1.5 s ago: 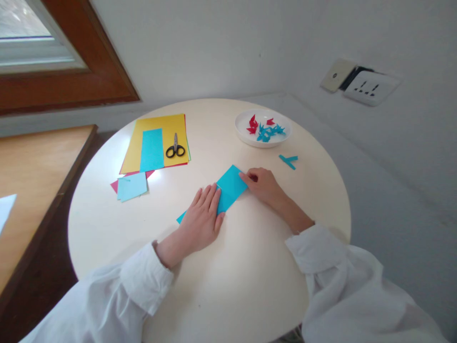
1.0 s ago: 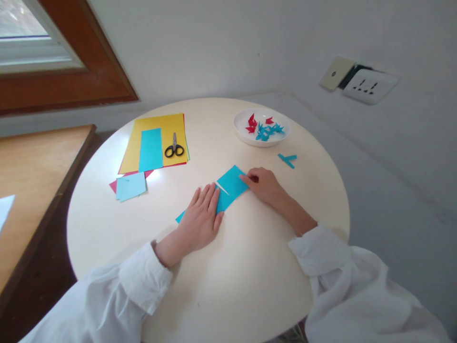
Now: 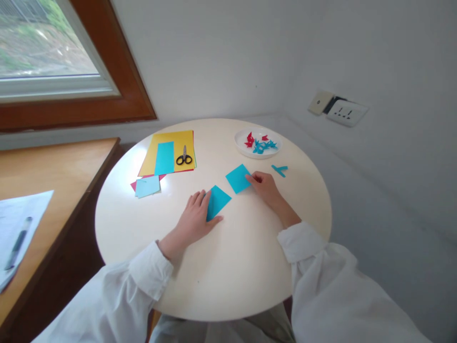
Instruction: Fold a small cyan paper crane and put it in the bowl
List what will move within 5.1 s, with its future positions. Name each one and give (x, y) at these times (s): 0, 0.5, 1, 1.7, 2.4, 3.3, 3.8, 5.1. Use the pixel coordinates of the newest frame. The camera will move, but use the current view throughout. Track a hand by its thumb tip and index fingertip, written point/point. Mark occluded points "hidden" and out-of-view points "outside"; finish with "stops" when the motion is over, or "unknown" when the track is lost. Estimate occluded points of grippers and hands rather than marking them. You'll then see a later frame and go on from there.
small cyan paper square: (239, 178) (240, 178) (241, 177) (240, 177) (241, 175) (233, 178) (230, 197) (233, 199)
cyan paper rectangle: (215, 203) (216, 202) (210, 208) (215, 203) (174, 152) (172, 163) stops
left hand: (221, 217)/(212, 192) (213, 212)/(215, 191) (203, 199)/(203, 185) (216, 217)/(211, 197) (177, 160)/(168, 148) (212, 180)/(212, 161) (221, 200)/(224, 201) (221, 215)/(229, 212)
right hand: (246, 176)/(254, 184) (248, 176)/(256, 184) (249, 174)/(258, 183) (248, 175)/(258, 184) (250, 173)/(258, 183) (243, 177)/(241, 177) (239, 193)/(233, 195) (236, 193)/(239, 198)

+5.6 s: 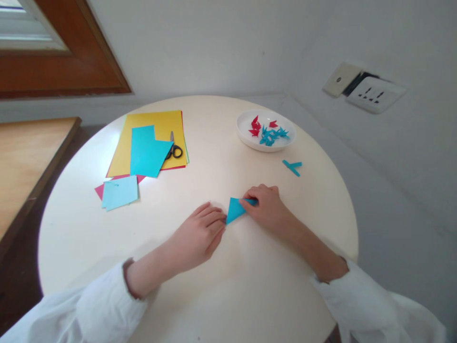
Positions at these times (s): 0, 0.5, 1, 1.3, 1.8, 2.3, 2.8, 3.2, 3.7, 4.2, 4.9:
left hand: (225, 229)/(233, 227) (238, 245)/(245, 216) (237, 244)/(244, 217) (238, 243)/(244, 216) (239, 241)/(242, 213) (243, 247)/(243, 214) (247, 248)/(245, 215) (246, 247)/(244, 216) (234, 251)/(237, 223) (231, 254)/(234, 227) (227, 242)/(233, 219)
right hand: (240, 199)/(244, 206) (238, 199)/(244, 207) (241, 201)/(244, 206) (240, 201)/(244, 206) (239, 201)/(243, 206) (240, 201)/(245, 205) (244, 202)/(246, 193) (272, 198)/(261, 192) (249, 228)/(235, 215) (252, 223)/(242, 210) (243, 214)/(240, 204)

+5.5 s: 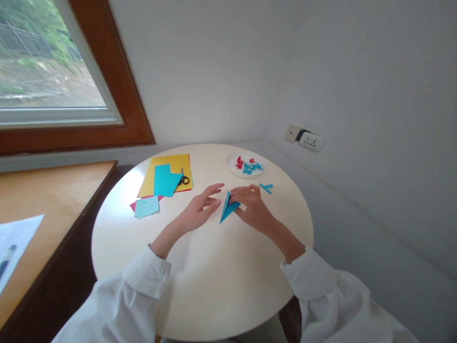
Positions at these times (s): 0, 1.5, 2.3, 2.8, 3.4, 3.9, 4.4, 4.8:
small cyan paper square: (228, 207) (206, 153) (210, 152) (211, 153) (206, 149) (208, 150) stops
left hand: (220, 201)/(224, 185) (200, 156)/(199, 156) (208, 153)/(204, 154) (213, 154)/(208, 158) (206, 154)/(201, 157) (209, 154)/(204, 157) (209, 155)/(201, 151) (214, 155)/(200, 151)
right hand: (234, 202)/(229, 206) (213, 156)/(214, 155) (212, 157)/(215, 145) (211, 159)/(215, 147) (215, 149)/(219, 150) (216, 150)/(222, 150) (216, 150)/(221, 150) (213, 154)/(220, 146)

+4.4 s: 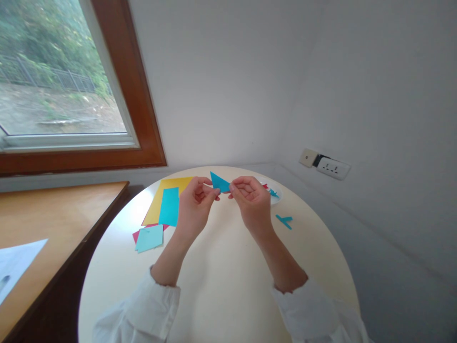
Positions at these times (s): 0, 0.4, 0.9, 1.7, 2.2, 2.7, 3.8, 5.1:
small cyan paper square: (220, 184) (224, 184) (228, 186) (228, 186) (225, 188) (223, 188) (226, 199) (227, 198)
left hand: (221, 189)/(212, 185) (226, 191)/(211, 185) (230, 194)/(226, 197) (229, 196)/(225, 197) (218, 186)/(216, 190) (216, 188)/(214, 192) (228, 197)/(227, 202) (225, 192)/(224, 201)

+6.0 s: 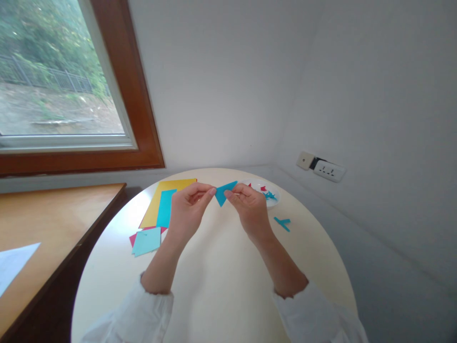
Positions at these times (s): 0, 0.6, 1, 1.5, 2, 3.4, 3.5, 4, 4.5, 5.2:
left hand: (218, 189)/(215, 192) (224, 193)/(217, 195) (221, 192)/(218, 194) (221, 192)/(219, 196) (227, 194)/(222, 192) (224, 199)/(225, 187) (223, 200)/(226, 188) (212, 197)/(223, 189) (217, 197)/(225, 187) (219, 198)/(223, 195)
right hand: (223, 191)/(224, 194) (223, 192)/(222, 194) (223, 193)/(221, 195) (231, 188)/(229, 190) (234, 185)/(231, 182) (227, 189)/(224, 187) (228, 189)/(224, 187) (222, 192)/(223, 188) (224, 198)/(221, 189) (230, 196)/(228, 192)

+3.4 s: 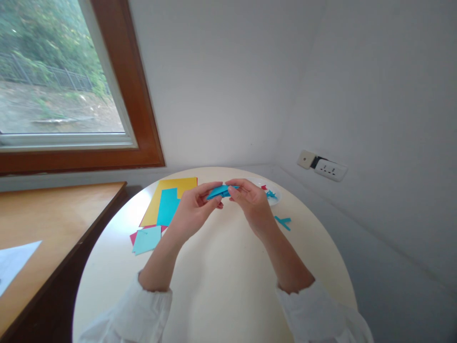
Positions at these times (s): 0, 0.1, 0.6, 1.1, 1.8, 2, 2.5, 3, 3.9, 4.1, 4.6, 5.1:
small cyan paper square: (221, 192) (222, 192) (220, 193) (222, 193) (232, 189) (233, 191) (235, 191) (235, 191) (237, 192) (237, 192) stops
left hand: (225, 197)/(225, 185) (224, 198)/(227, 186) (213, 195)/(224, 187) (218, 195)/(226, 186) (220, 196)/(224, 193) (220, 197)/(224, 193) (224, 198)/(225, 195) (223, 194)/(221, 194) (223, 195)/(221, 196) (221, 195)/(221, 197) (226, 193)/(219, 193) (227, 196)/(221, 190)
right hand: (227, 187)/(225, 185) (228, 187)/(225, 185) (222, 191)/(223, 186) (224, 196)/(222, 188) (231, 194)/(228, 190) (233, 196)/(229, 192) (232, 197)/(229, 194) (230, 195)/(230, 192) (230, 194)/(230, 194) (231, 193)/(231, 195) (232, 191)/(232, 193) (234, 191)/(233, 194)

